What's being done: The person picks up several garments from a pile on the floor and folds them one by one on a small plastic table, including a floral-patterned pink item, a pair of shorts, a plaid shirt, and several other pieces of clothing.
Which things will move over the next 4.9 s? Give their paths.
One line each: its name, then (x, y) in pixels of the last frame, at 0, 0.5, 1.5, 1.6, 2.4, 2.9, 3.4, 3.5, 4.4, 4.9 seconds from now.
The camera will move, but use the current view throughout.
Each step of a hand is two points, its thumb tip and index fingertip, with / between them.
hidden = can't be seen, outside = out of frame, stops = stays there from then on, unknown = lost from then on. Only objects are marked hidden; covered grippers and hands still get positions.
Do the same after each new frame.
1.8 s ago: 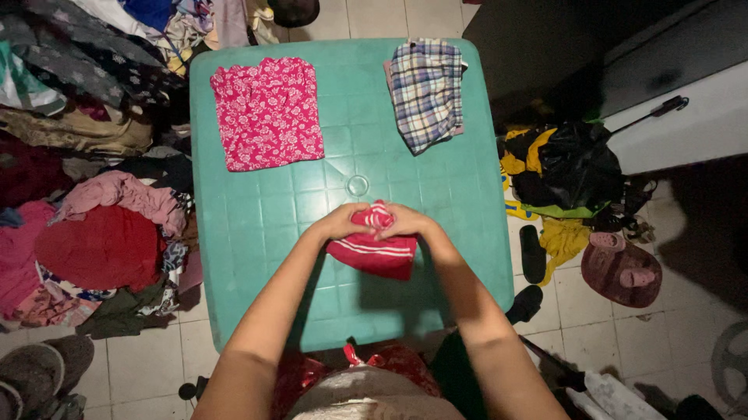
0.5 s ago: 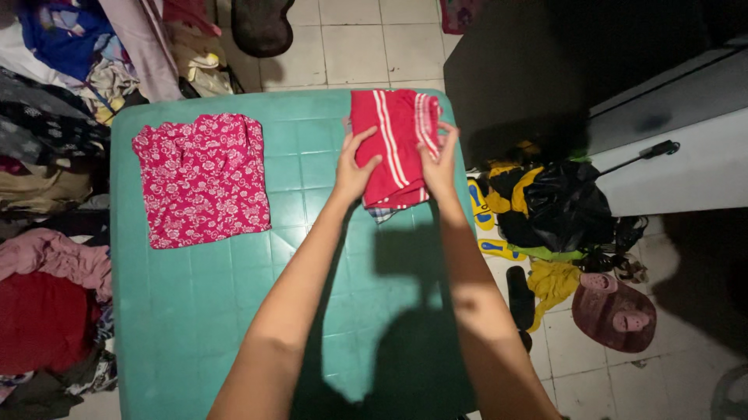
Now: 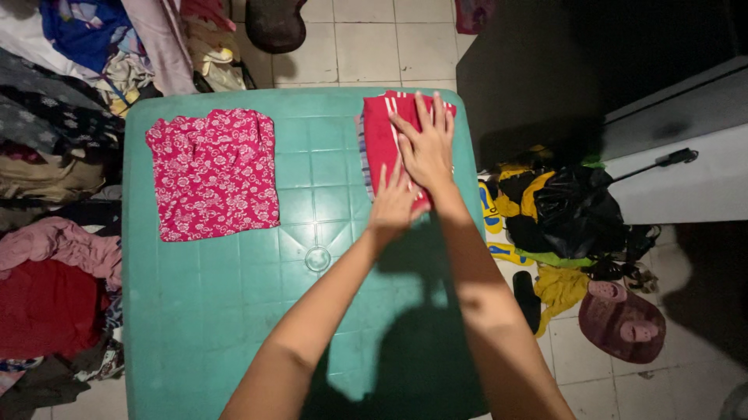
plain red garment: (44, 309) (44, 309) (44, 309) (44, 309) (25, 328) outside outside outside outside outside
left hand: (429, 207)/(427, 170) (401, 217)/(423, 191) (137, 398)/(139, 391) (128, 389)/(130, 387) (70, 338)/(62, 344) outside outside outside outside outside/(165, 415)
right hand: (401, 137)/(392, 117) (394, 136)/(392, 111) (137, 393)/(127, 386) (112, 403)/(104, 396) (84, 395)/(77, 389) (54, 410)/(51, 404) outside outside outside/(234, 419) outside/(264, 406)

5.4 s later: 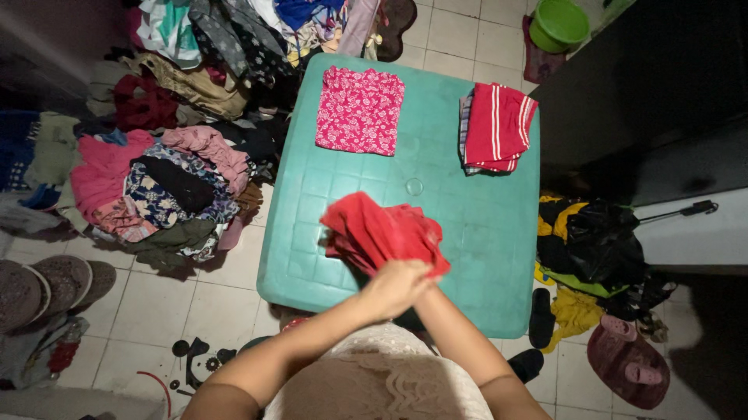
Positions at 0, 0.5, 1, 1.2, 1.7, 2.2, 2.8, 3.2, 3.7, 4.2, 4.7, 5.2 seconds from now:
plain red garment: (383, 236) (378, 224) (431, 208) (403, 221) (413, 232) (391, 231) (416, 245) (405, 227) (441, 219) (414, 230) (402, 242) (401, 204)
left hand: (435, 276)/(424, 274) (344, 213)/(342, 192) (338, 193)/(349, 192) (376, 214)/(382, 211) (343, 218)/(341, 207) (354, 193)/(369, 193) (443, 296)/(429, 283) (349, 225)/(350, 219) (352, 203)/(356, 210) (448, 259)/(435, 277) (404, 223)/(408, 239) (311, 184)/(334, 181)
right hand: (367, 229)/(360, 225) (422, 230)/(414, 219) (546, 215)/(550, 203) (473, 222)/(487, 213) (457, 227)/(450, 219) (454, 237)/(469, 223) (378, 229)/(366, 221) (465, 227)/(455, 211) (534, 205)/(536, 200) (387, 236)/(379, 230) (389, 239)/(379, 222) (505, 220)/(529, 198)

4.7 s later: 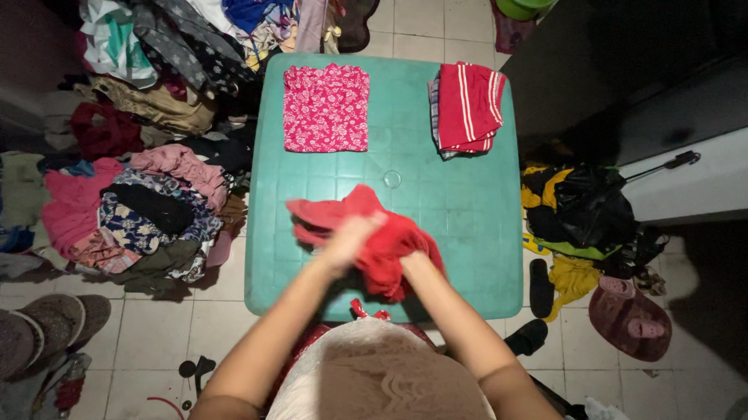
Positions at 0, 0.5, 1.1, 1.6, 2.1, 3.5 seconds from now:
plain red garment: (376, 239) (368, 202) (354, 214) (361, 244) (364, 237) (382, 237)
left hand: (381, 218)/(388, 233) (278, 191)/(303, 185) (329, 197)/(327, 190) (326, 259)/(330, 220) (341, 253)/(341, 216) (362, 238)/(375, 207)
right hand: (370, 235)/(359, 218) (482, 201)/(503, 176) (428, 234)/(403, 226) (428, 237)/(419, 213) (394, 231)/(396, 229) (390, 238)/(373, 227)

